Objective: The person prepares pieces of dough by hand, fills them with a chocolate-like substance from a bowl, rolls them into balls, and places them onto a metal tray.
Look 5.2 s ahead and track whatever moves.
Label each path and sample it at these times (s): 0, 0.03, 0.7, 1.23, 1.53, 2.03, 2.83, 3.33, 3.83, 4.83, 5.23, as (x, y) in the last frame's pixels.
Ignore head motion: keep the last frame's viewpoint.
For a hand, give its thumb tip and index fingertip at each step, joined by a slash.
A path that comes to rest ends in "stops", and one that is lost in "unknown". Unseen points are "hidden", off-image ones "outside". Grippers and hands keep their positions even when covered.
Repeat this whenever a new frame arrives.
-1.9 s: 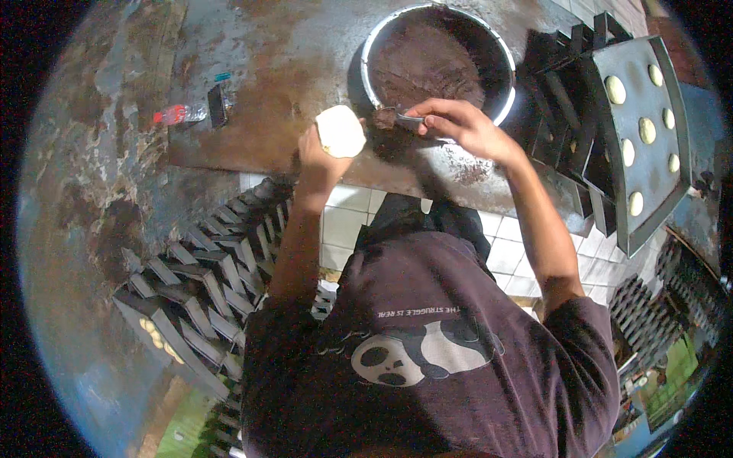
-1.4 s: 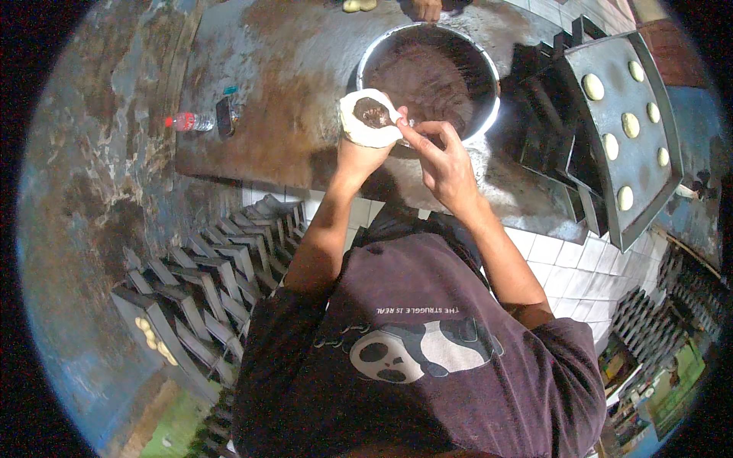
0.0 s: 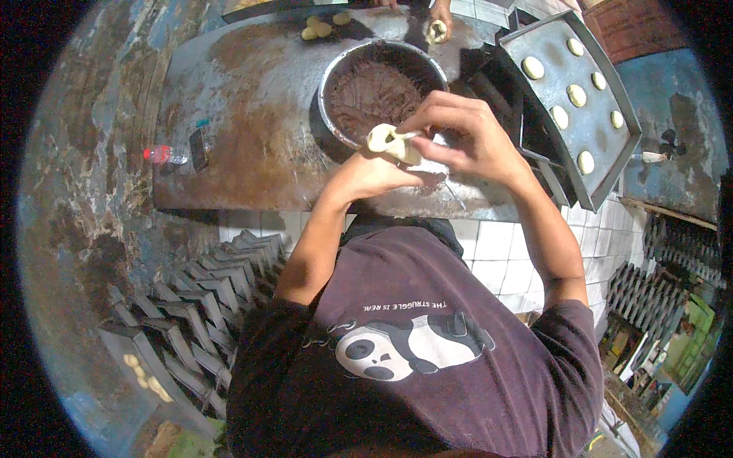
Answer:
pale dough piece: (393, 144) (396, 140) (399, 133) (417, 122) (451, 104) (566, 135) (604, 140) stops
left hand: (433, 183)/(428, 151) (428, 180)/(425, 146) (384, 122)/(404, 108) (415, 114)/(424, 106) (470, 98)/(454, 80) (594, 157)/(590, 106) (599, 142)/(600, 100) (577, 115)/(575, 92) (577, 116)/(574, 100) (573, 117)/(572, 111) (505, 131)/(502, 131)
right hand: (418, 146)/(409, 128) (421, 140)/(413, 124) (412, 147)/(410, 113) (426, 139)/(424, 101) (473, 120)/(462, 106) (560, 153)/(556, 131) (604, 144)/(607, 133) (622, 116)/(602, 114) (615, 122)/(608, 115) (655, 126)/(642, 109) (620, 206)/(609, 206)

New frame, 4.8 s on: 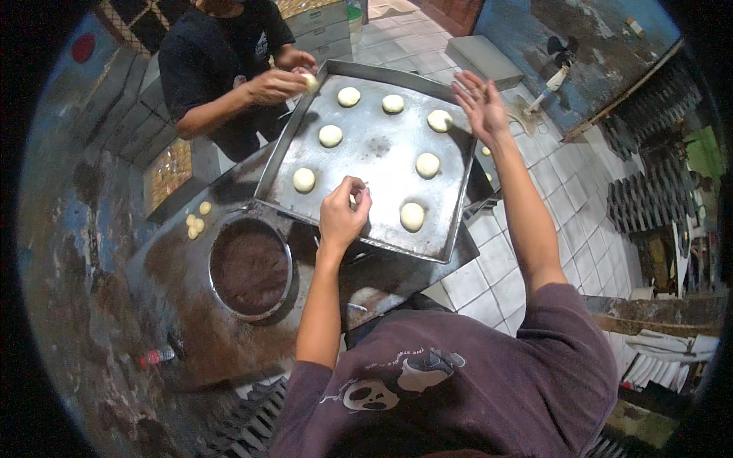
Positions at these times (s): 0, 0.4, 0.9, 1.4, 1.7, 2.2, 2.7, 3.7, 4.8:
metal spoon: (356, 306) (356, 306) (356, 306) (356, 306) (356, 306) (356, 306) (356, 306) (356, 306) (324, 314)
metal baking tray: (372, 155) (372, 155) (377, 156) (380, 148) (450, 146) (426, 156) (371, 179) stops
pale dough piece: (427, 165) (427, 165) (427, 165) (443, 143) (438, 121) (444, 139) (428, 168) stops
pale dough piece: hidden hidden hidden hidden hidden hidden (348, 273) (219, 307) (222, 351)
left hand: (363, 193)/(358, 187) (302, 268)/(301, 268) (355, 241)/(350, 216) (347, 201)/(343, 194) (367, 171)/(358, 160) (363, 194)/(356, 184) (321, 239)/(335, 238) (190, 297)/(207, 290) (226, 352)/(226, 341)
right hand: (488, 81)/(465, 77) (507, 208)/(495, 218) (481, 202)/(472, 211) (405, 297)/(403, 271) (406, 221)/(399, 201) (368, 231)/(358, 226) (349, 283)/(348, 268) (204, 283)/(213, 285) (335, 318)/(332, 309)

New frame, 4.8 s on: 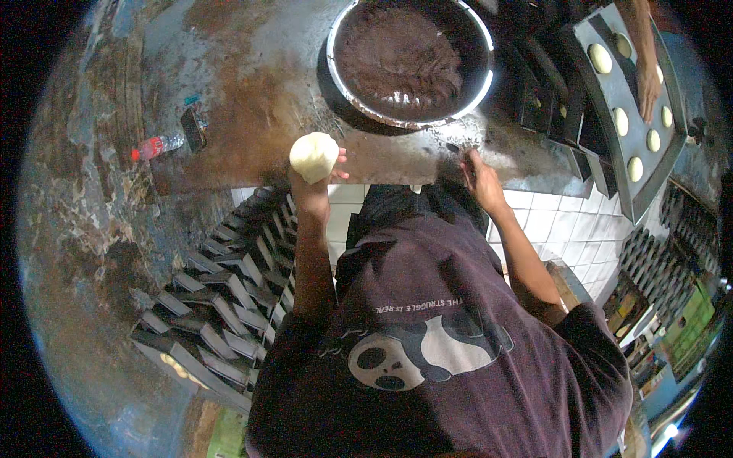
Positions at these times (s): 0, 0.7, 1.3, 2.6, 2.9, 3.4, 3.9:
metal spoon: (462, 158) (400, 95) (382, 91) (373, 122) (473, 150) hidden hidden
pale dough piece: (314, 157) (304, 149) (298, 151) (347, 115) (359, 110) (428, 133) (443, 138)
left hand: (326, 163)/(321, 141) (326, 147)/(312, 132) (317, 148)/(307, 132) (370, 127)/(358, 101) (385, 124)/(379, 107) (441, 165)/(445, 135) (449, 135)/(462, 123)
right hand: (466, 167)/(468, 156) (408, 101)/(399, 95) (392, 100)/(382, 91) (427, 148)/(395, 124) (474, 157)/(476, 153) (443, 170)/(450, 117) (449, 183)/(467, 100)

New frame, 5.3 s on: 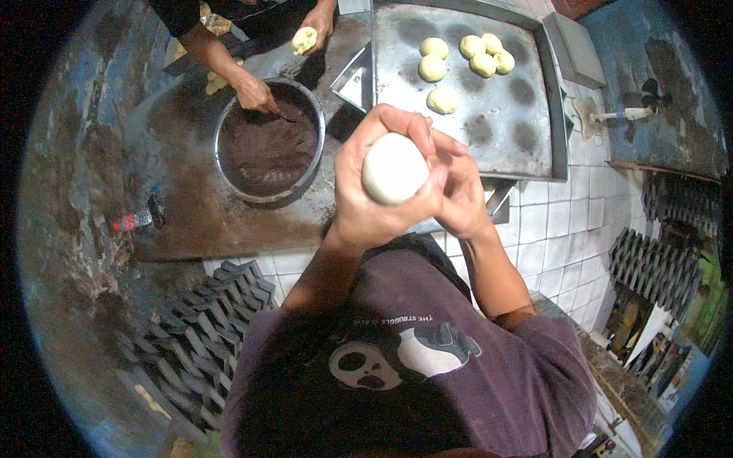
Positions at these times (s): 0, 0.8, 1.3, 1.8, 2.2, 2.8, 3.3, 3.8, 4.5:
metal spoon: hidden (353, 218) (353, 218) (353, 218) (353, 218) (353, 218) (323, 212) (290, 205) (285, 177)
pale dough piece: (394, 168) (415, 127) (410, 131) stops
pale dough piece: (443, 101) (443, 101) (443, 101) (437, 103) (363, 131) (219, 183) (261, 206) (217, 226) (198, 226)
left hand: (447, 177)/(431, 141) (387, 143)/(339, 99) (334, 186)/(290, 163) (335, 176)/(299, 148) (324, 122)/(355, 119) (193, 154)/(229, 154) (281, 217)/(275, 186) (227, 227)/(221, 218) (210, 228)/(205, 214)
right hand: (417, 178)/(407, 153) (424, 145)/(409, 116) (408, 127)/(395, 93) (455, 115)/(440, 97) (375, 141)/(378, 128) (227, 141)/(235, 149) (285, 164)/(305, 169) (308, 205)/(298, 192) (293, 176)/(290, 172)

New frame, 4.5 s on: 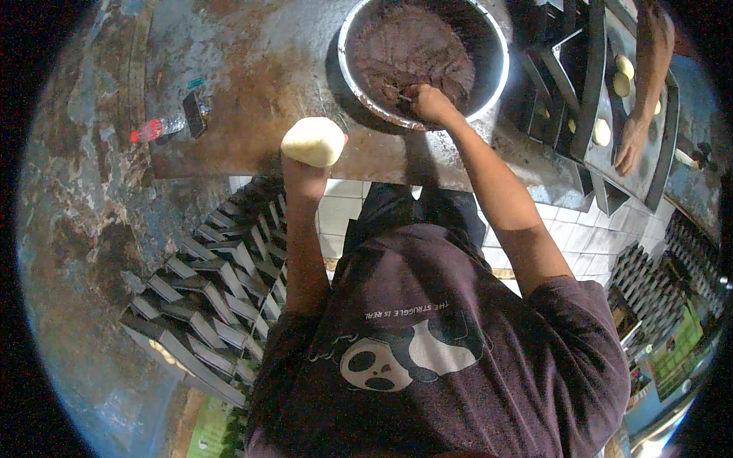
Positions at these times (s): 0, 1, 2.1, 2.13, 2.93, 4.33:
metal spoon: (407, 98) (463, 151) hidden hidden (477, 169) (477, 169)
pale dough piece: (313, 142) (376, 111) (464, 164) (467, 159) (581, 149) (617, 80)
left hand: (330, 148)/(317, 125) (396, 117)/(386, 103) (437, 122)/(452, 117) (434, 122)/(452, 118) (574, 137)/(559, 97) (614, 108)/(607, 45)
right hand: (415, 100)/(408, 94) (469, 165)/(471, 159) (454, 180)/(468, 125) (461, 176)/(473, 124) (571, 140)/(557, 116) (606, 85)/(605, 62)

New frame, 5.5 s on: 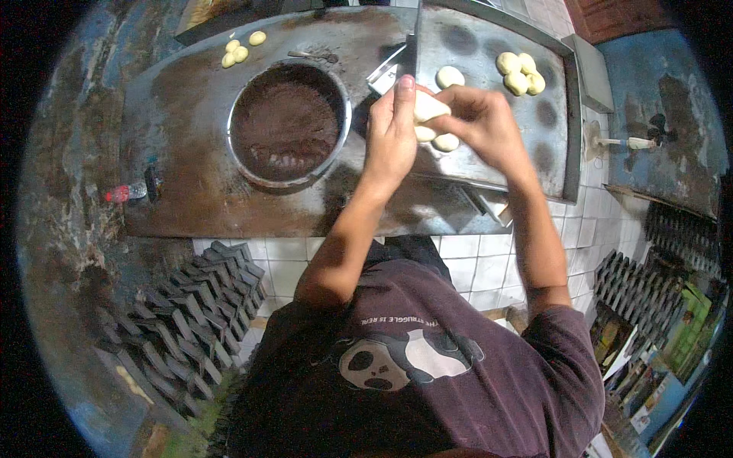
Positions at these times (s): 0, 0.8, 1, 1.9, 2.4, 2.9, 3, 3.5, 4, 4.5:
metal spoon: hidden hidden hidden (282, 157) (286, 158) (215, 176) (221, 171) (350, 198) (303, 224) hidden
pale dough piece: (428, 108) (297, 161) (307, 184) (205, 198) (204, 199) (227, 178) (226, 172) (251, 174) (255, 188) (249, 182)
left hand: (398, 80)/(422, 96) (264, 138)/(276, 134) (307, 201)/(302, 163) (221, 197)/(216, 190) (220, 198)/(212, 191) (237, 180)/(228, 169) (237, 176)/(228, 163) (263, 185)/(259, 170) (257, 218)/(268, 183) (234, 178)/(252, 168)
right hand: (434, 124)/(430, 109) (240, 138)/(249, 144) (311, 147)/(321, 149) (296, 156)/(289, 142) (295, 162)/(292, 157) (249, 187)/(231, 171) (258, 194)/(234, 173) (345, 202)/(357, 188) (251, 200)/(255, 176) (228, 210)/(209, 167)

